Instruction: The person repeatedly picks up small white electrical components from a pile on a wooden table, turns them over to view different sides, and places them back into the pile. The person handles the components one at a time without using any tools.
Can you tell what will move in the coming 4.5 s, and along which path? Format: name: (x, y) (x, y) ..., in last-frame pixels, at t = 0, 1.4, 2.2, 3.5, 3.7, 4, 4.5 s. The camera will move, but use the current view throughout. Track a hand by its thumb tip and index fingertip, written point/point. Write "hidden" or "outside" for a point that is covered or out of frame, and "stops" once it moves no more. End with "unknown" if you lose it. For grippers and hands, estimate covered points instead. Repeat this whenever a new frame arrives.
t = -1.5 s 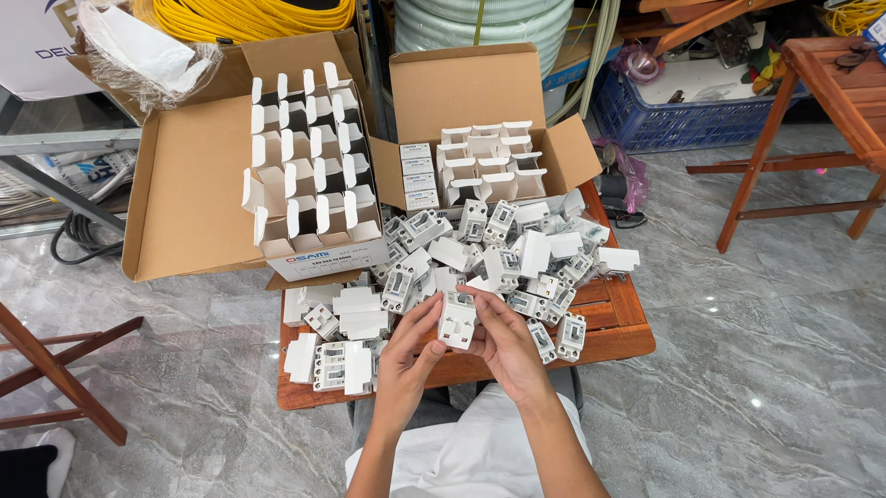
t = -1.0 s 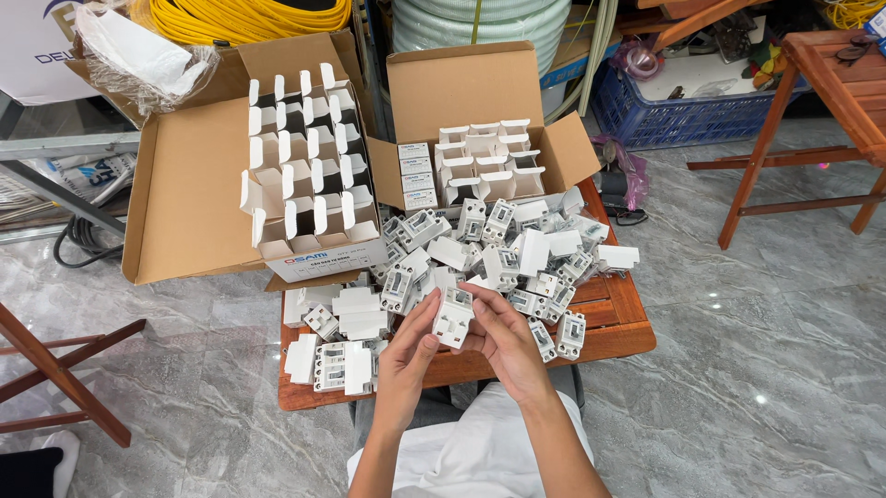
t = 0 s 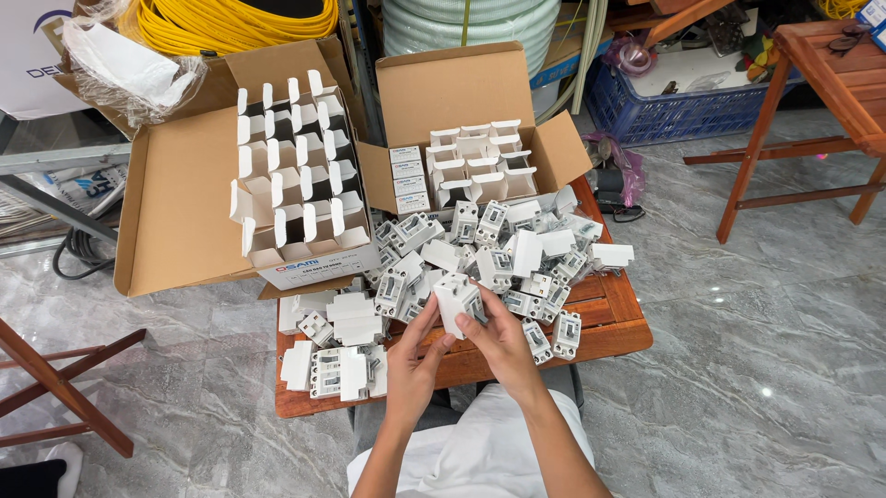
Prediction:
white circuit breaker: (458, 303) (534, 304) (513, 317) (439, 343) (437, 345) stops
small white product box: (444, 144) (432, 136) (450, 306) (437, 349) stops
left hand: (452, 338)/(436, 297) (439, 129)/(430, 127) (431, 316)/(445, 292) (418, 345)/(438, 327) (417, 345)/(437, 331) (441, 370)/(438, 331) (438, 364)/(435, 336)
right hand: (460, 317)/(465, 279) (537, 302)/(540, 283) (528, 328)/(528, 296) (447, 362)/(439, 333) (444, 366)/(438, 334) (448, 366)/(439, 334) (450, 360)/(439, 337)

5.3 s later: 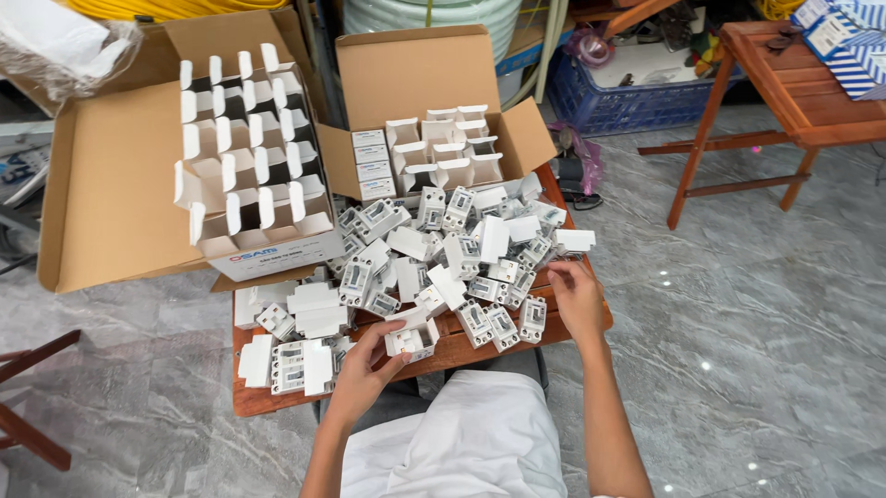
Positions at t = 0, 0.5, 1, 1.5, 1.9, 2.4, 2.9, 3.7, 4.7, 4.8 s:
small clear plastic packet: hidden (532, 261) (507, 267) (417, 333) hidden hidden hidden hidden hidden hidden
left hand: (407, 354)/(406, 328) (409, 354)/(407, 325) (408, 354)/(408, 325) (413, 353)/(408, 320) (413, 353)/(408, 320) (413, 354)/(406, 320) (391, 349)/(395, 318) (392, 347)/(409, 333) (409, 360)/(417, 347) (407, 362)/(404, 329)
right hand: (552, 271)/(547, 266) (519, 264)/(519, 265) (511, 273)/(509, 260) (423, 341)/(420, 331) (432, 336)/(422, 333) (427, 339)/(412, 334) (440, 328)/(438, 313) (430, 345)/(434, 318) (430, 354)/(421, 339) (431, 353)/(420, 337)

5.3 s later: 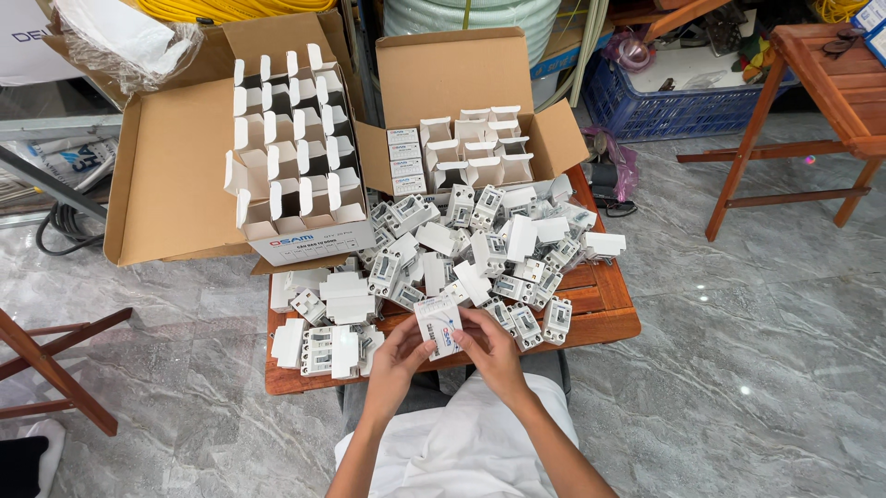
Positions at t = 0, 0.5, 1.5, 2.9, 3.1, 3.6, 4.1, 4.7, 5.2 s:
small white product box: (440, 328) (469, 205) (441, 92) (433, 126) stops
white circuit breaker: (472, 282) (472, 282) (472, 282) (472, 282) (472, 282) (476, 279) (449, 286) (456, 279) (443, 281)
left hand: (432, 343)/(424, 313) (464, 228)/(446, 192) (470, 149)/(442, 147) (461, 167)/(442, 136) (463, 182)/(453, 160) (455, 315)/(443, 279) (458, 297)/(431, 284) (438, 296)/(433, 263) (436, 308)/(418, 268)
right hand: (456, 334)/(455, 309) (460, 216)/(484, 170) (431, 93)/(454, 71) (433, 109)/(435, 114) (433, 99)/(428, 95) (480, 252)/(468, 245) (463, 301)/(458, 277) (470, 289)/(450, 269) (458, 292)/(443, 266)

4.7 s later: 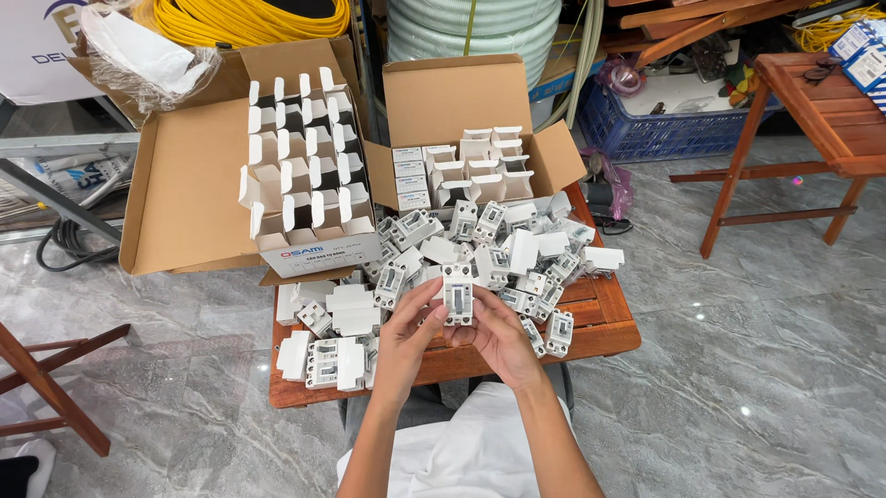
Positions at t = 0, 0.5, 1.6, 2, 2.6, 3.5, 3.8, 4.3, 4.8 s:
white circuit breaker: (458, 295) (445, 297) (455, 310) (456, 315) (452, 312) (434, 307) (432, 307) (436, 304) (440, 300)
left hand: (445, 308)/(440, 277) (443, 321)/(425, 282) (447, 331)/(437, 294) (447, 330)/(438, 295) (441, 326)/(436, 293) (422, 318)/(415, 287) (416, 315)/(421, 291) (425, 322)/(422, 293) (437, 322)/(424, 285)
right hand: (476, 303)/(456, 284) (465, 306)/(449, 281) (444, 341)/(459, 274) (444, 325)/(458, 279) (472, 302)/(459, 272) (458, 313)/(445, 280) stops

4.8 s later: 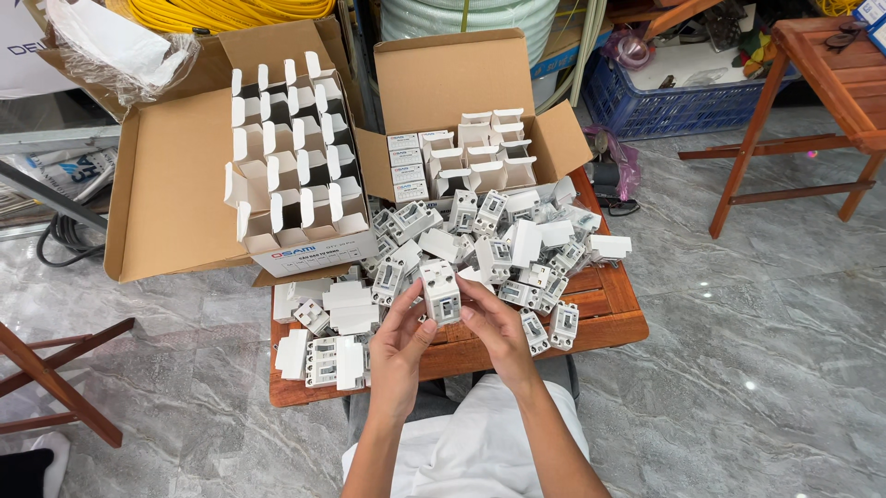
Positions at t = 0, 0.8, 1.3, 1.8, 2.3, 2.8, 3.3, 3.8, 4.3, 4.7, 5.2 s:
right hand: (462, 311)/(455, 278) (460, 316)/(455, 281) (463, 310)/(459, 283) (464, 305)/(452, 285) (459, 320)/(448, 293) (459, 327)/(452, 303) (458, 322)/(452, 280) (468, 313)/(471, 269) stops

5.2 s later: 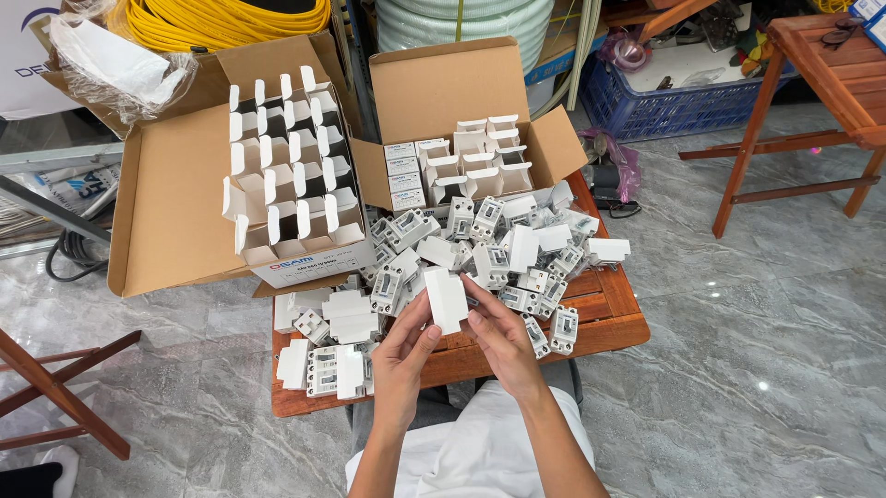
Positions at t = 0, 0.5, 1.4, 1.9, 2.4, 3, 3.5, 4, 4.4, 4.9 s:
white circuit breaker: (446, 300) (449, 302) (447, 311) (449, 308) (449, 308) (449, 309) (452, 310) (462, 309) (462, 308) (469, 308)
left hand: (438, 331)/(430, 295) (442, 334)/(434, 299) (458, 344)/(435, 292) (456, 342)/(435, 291) (442, 345)/(434, 296) (441, 344)/(424, 293) (448, 344)/(432, 303) (455, 340)/(441, 315) (452, 337)/(441, 311) (454, 336)/(448, 311)
right hand: (470, 315)/(463, 278) (470, 317)/(463, 279) (468, 312)/(452, 292) (469, 309)/(455, 284) (471, 310)/(460, 280) (465, 317)/(450, 286) (470, 317)/(469, 274) (479, 311)/(471, 271) (480, 308)/(473, 270) (486, 303)/(470, 274)

